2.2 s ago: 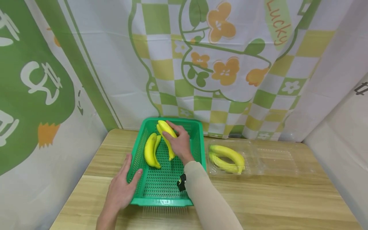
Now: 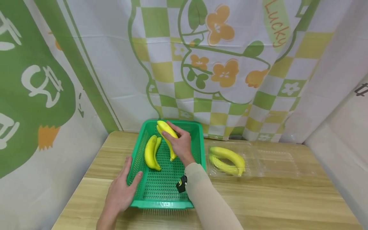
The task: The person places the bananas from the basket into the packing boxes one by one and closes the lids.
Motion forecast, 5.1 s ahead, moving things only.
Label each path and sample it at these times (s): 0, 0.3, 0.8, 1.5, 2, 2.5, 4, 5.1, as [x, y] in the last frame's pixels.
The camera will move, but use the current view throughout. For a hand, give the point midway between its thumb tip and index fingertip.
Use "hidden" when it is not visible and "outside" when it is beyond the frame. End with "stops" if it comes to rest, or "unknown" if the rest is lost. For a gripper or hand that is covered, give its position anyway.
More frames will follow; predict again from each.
pair of yellow bananas: [170, 137] [170, 137] [177, 131] [196, 130] [214, 133] [233, 137] [273, 146] [272, 152]
right hand: [161, 126] [161, 125] [167, 120] [185, 118] [202, 121] [220, 125] [262, 136] [262, 142]

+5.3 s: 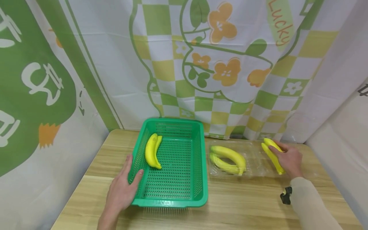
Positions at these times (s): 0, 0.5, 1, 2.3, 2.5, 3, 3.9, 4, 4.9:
pair of yellow bananas: [273, 154] [271, 162] [278, 166] stops
right hand: [264, 142] [267, 146] [266, 143] [249, 117] [243, 115] [226, 112] [197, 108] [195, 108] [169, 115]

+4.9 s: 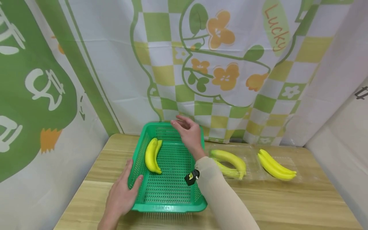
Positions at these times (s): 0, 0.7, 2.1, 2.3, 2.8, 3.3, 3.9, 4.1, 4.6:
right hand: [169, 119] [159, 126] [156, 134] [154, 136] [153, 139] [153, 141] [152, 145] [152, 147] [148, 150]

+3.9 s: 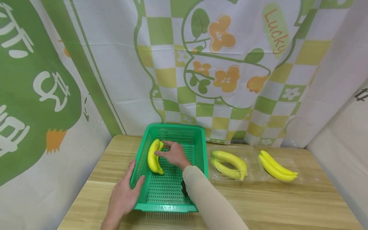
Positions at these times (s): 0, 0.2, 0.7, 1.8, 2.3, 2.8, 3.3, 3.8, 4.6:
single yellow banana: [152, 157] [152, 157] [152, 156] [152, 154] [152, 153] [157, 147] [161, 144] [164, 139] [169, 134]
right hand: [154, 146] [154, 148] [150, 151] [148, 151] [149, 149] [154, 143] [153, 142] [155, 137] [161, 130]

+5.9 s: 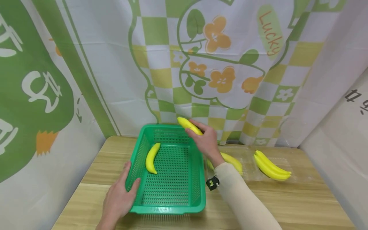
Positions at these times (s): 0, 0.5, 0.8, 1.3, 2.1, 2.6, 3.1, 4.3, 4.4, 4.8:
single yellow banana: [191, 127] [205, 129] [211, 130] [224, 133] [246, 141] [258, 146] [271, 149] [272, 158] stops
right hand: [183, 124] [195, 126] [202, 127] [213, 129] [236, 137] [249, 142] [261, 145] [263, 154] stops

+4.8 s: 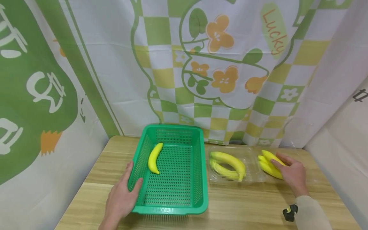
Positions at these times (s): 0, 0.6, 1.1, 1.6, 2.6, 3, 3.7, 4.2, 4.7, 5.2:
single yellow banana: [275, 160] [276, 170] stops
right hand: [267, 155] [267, 150] [261, 144] [251, 138] [221, 132] [213, 131] [202, 125] [191, 123] [179, 123] [165, 127]

